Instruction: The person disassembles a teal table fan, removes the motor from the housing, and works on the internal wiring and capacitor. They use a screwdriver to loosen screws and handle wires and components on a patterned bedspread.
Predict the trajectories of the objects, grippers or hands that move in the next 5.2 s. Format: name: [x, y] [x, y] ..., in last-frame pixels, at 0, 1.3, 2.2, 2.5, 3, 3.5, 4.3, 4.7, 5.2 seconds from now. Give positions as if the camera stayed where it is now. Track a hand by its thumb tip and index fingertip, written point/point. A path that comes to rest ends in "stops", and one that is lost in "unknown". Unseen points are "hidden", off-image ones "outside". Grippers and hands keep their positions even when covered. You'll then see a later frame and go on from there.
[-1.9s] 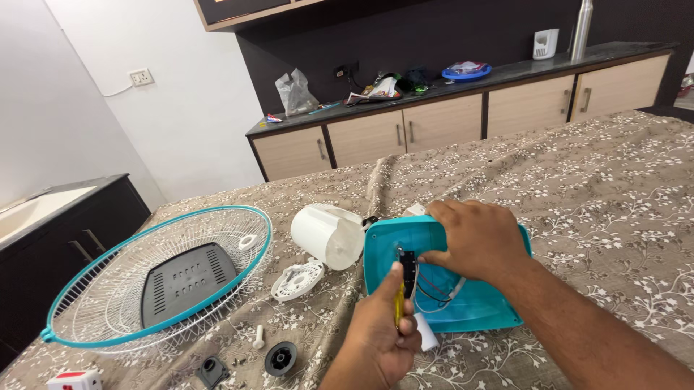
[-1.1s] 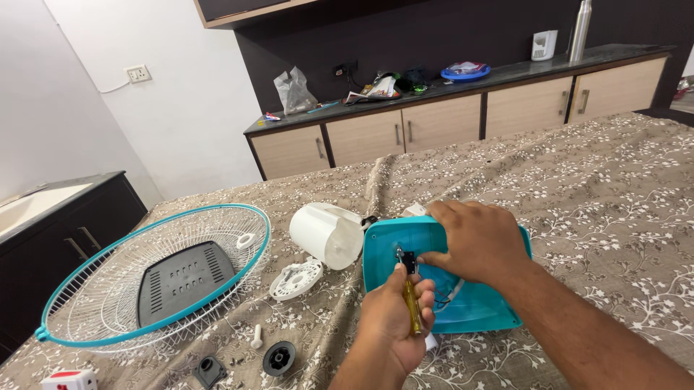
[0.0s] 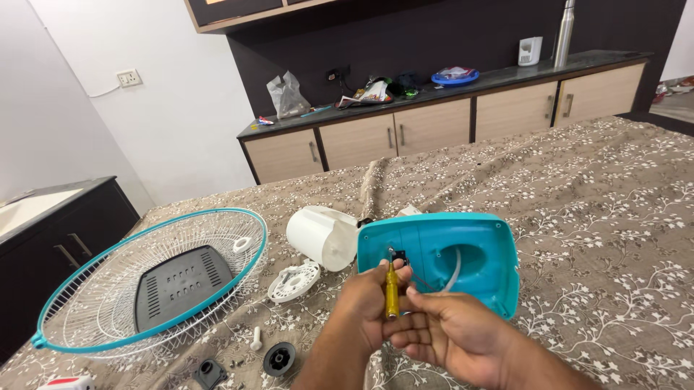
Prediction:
yellow screwdriver: [391, 288] [403, 286] [382, 292] [381, 292] [378, 287] [378, 283] [372, 275] [398, 299] [404, 368]
left hand: [383, 262]/[402, 265] [374, 312]/[367, 288] [375, 322]/[365, 289] [372, 325]/[363, 291] [372, 313]/[371, 299] [383, 316]/[361, 282] [379, 320]/[363, 285] [379, 318]/[362, 282] [362, 304]/[361, 276]
right hand: [413, 285]/[393, 306] [392, 280]/[382, 294] [382, 285]/[368, 296] [381, 283]/[362, 291] [382, 285]/[360, 282] [386, 275]/[373, 284] [382, 259]/[370, 272] [380, 280]/[384, 295] [384, 383]/[403, 349]

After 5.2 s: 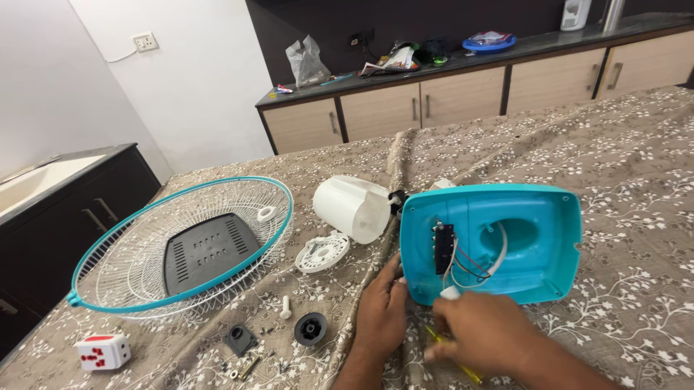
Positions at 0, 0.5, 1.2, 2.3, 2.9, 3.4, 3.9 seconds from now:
teal fan base: [490, 244] [493, 240] [478, 237] [498, 239] stops
left hand: [403, 279]/[401, 250] [411, 285]/[397, 253] [406, 284]/[398, 251] [412, 279]/[402, 247] [412, 280]/[404, 245] [384, 262]/[395, 280] [395, 264]/[393, 283]
right hand: [426, 362]/[445, 328] [428, 228]/[438, 222] [430, 226]/[435, 221] [431, 232]/[447, 218] [438, 231]/[441, 224] [399, 279]/[399, 264] [403, 279]/[402, 259]

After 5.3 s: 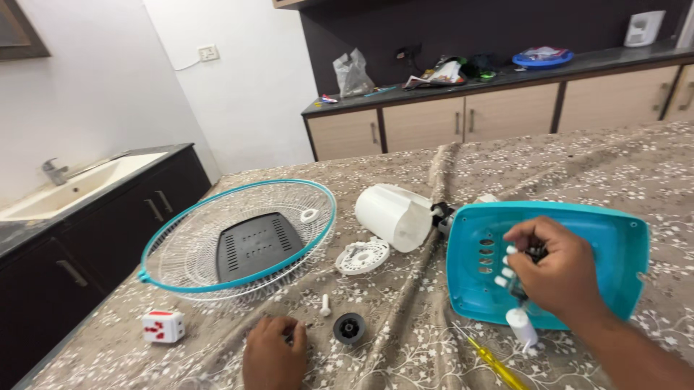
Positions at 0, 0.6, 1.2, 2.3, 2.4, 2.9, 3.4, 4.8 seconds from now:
yellow screwdriver: [490, 359] [490, 359] [490, 359] [490, 359] [489, 358] [484, 353] [435, 293] [437, 294]
teal fan base: [545, 264] [545, 264] [546, 265] outside [691, 257] outside [638, 200] [638, 200]
black push-button switch block: [518, 273] [623, 356] [608, 355] outside outside hidden hidden hidden
white cylindrical capacitor: [522, 327] [563, 358] [584, 360] outside outside hidden hidden hidden
metal fan motor: hidden hidden hidden [466, 227] [466, 227] [466, 227] [466, 227] [480, 231]
left hand: [300, 326]/[293, 328] [300, 324]/[294, 325] [477, 316]/[440, 260] [587, 373]/[587, 327] [557, 364]/[559, 319] [479, 356]/[473, 341] [420, 296]/[416, 299] [422, 301]/[417, 301]
right hand: [514, 256]/[513, 243] [586, 334]/[588, 306] [608, 387]/[560, 348] outside [633, 308]/outside outside [572, 317]/[575, 283] [492, 267]/[499, 238]

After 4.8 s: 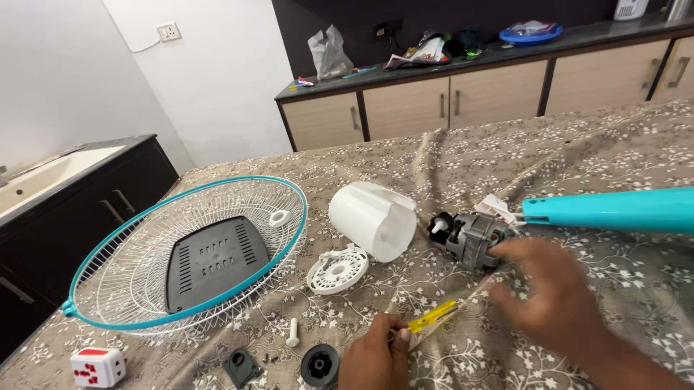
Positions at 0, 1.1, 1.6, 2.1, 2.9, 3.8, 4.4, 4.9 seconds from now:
yellow screwdriver: [424, 322] [460, 284] [463, 283] [459, 289] [461, 296] [470, 315] [461, 311] [455, 310]
round white perforated cover: [337, 271] [342, 287] [336, 291] stops
small white plastic part: hidden hidden [312, 300] [220, 342] hidden hidden [197, 389] [197, 389]
left hand: [405, 330]/[400, 328] [347, 303]/[341, 298] [322, 300]/[313, 294] [228, 336]/[226, 329] [210, 374]/[197, 372] [209, 371]/[195, 364] [123, 372]/[46, 387] [107, 371]/[82, 354]
right hand: [492, 290]/[500, 252] [468, 294]/[467, 280] [467, 294]/[467, 281] [464, 297]/[468, 282] [474, 302]/[474, 298] [476, 320]/[475, 303] [471, 317]/[474, 301] [467, 317]/[472, 301]

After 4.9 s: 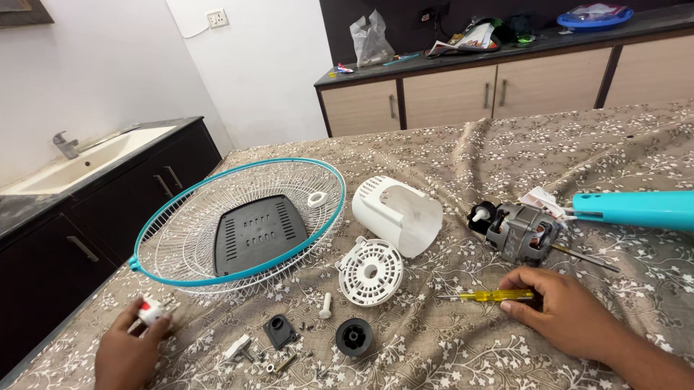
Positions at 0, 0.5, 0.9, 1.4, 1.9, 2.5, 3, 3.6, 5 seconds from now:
yellow screwdriver: [488, 295] [488, 294] [485, 298] [498, 302] [468, 290] [500, 300] [496, 302] [499, 303] [486, 302]
white and red plug adapter: [151, 312] [237, 344] [434, 295] [463, 312] [463, 312] [463, 312] [463, 312] [463, 312] [449, 323]
left hand: [165, 321]/[145, 304] [198, 341]/[254, 313] [410, 284]/[434, 273] [371, 332]/[376, 312] [151, 308]/[137, 301] [161, 296]/[155, 294] [217, 288]/[220, 286] [460, 304]/[459, 304] [463, 339]/[469, 294]
right hand: [499, 306]/[504, 293] [501, 307]/[506, 291] [499, 308]/[505, 292] [498, 306]/[504, 295] [495, 305]/[506, 297] [486, 306]/[500, 291] [497, 310]/[508, 297] [519, 313]/[518, 291] [508, 309]/[518, 311]

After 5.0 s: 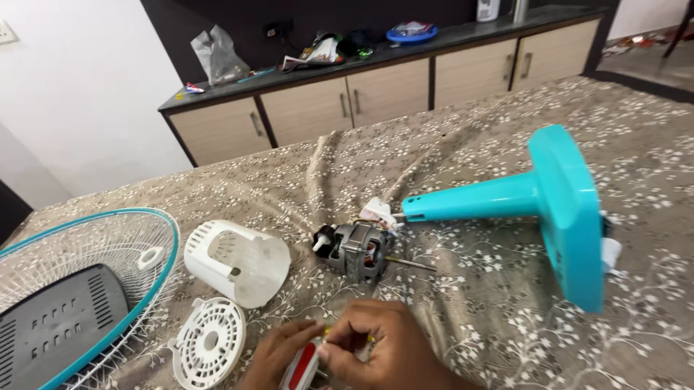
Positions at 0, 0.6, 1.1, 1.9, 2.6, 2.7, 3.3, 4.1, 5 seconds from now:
teal fan base: [556, 204] [556, 204] [556, 204] [556, 204] [556, 204] [556, 204] [556, 204] [556, 204] [548, 234]
black push-button switch block: [606, 225] [606, 225] [606, 225] [606, 225] [606, 225] [606, 225] [606, 225] [604, 214] [616, 326]
white and red plug adapter: [301, 367] [301, 347] [296, 354] [276, 361] [172, 336] [150, 341] [147, 348] [144, 357] [144, 357]
left hand: [321, 378]/[320, 325] [317, 319]/[313, 337] [318, 364]/[315, 314] [291, 384]/[291, 315] [202, 334]/[161, 301] [184, 339]/[137, 310] [194, 336]/[152, 315] [313, 332]/[306, 330] [319, 341]/[317, 338]
right hand: [326, 355]/[338, 351] [664, 213]/[679, 218] [680, 220]/outside [392, 299]/[410, 244] [415, 280]/[415, 274] [414, 281]/[415, 281] [439, 261]/[441, 245] [586, 223]/[623, 205] [599, 347]/[634, 324]

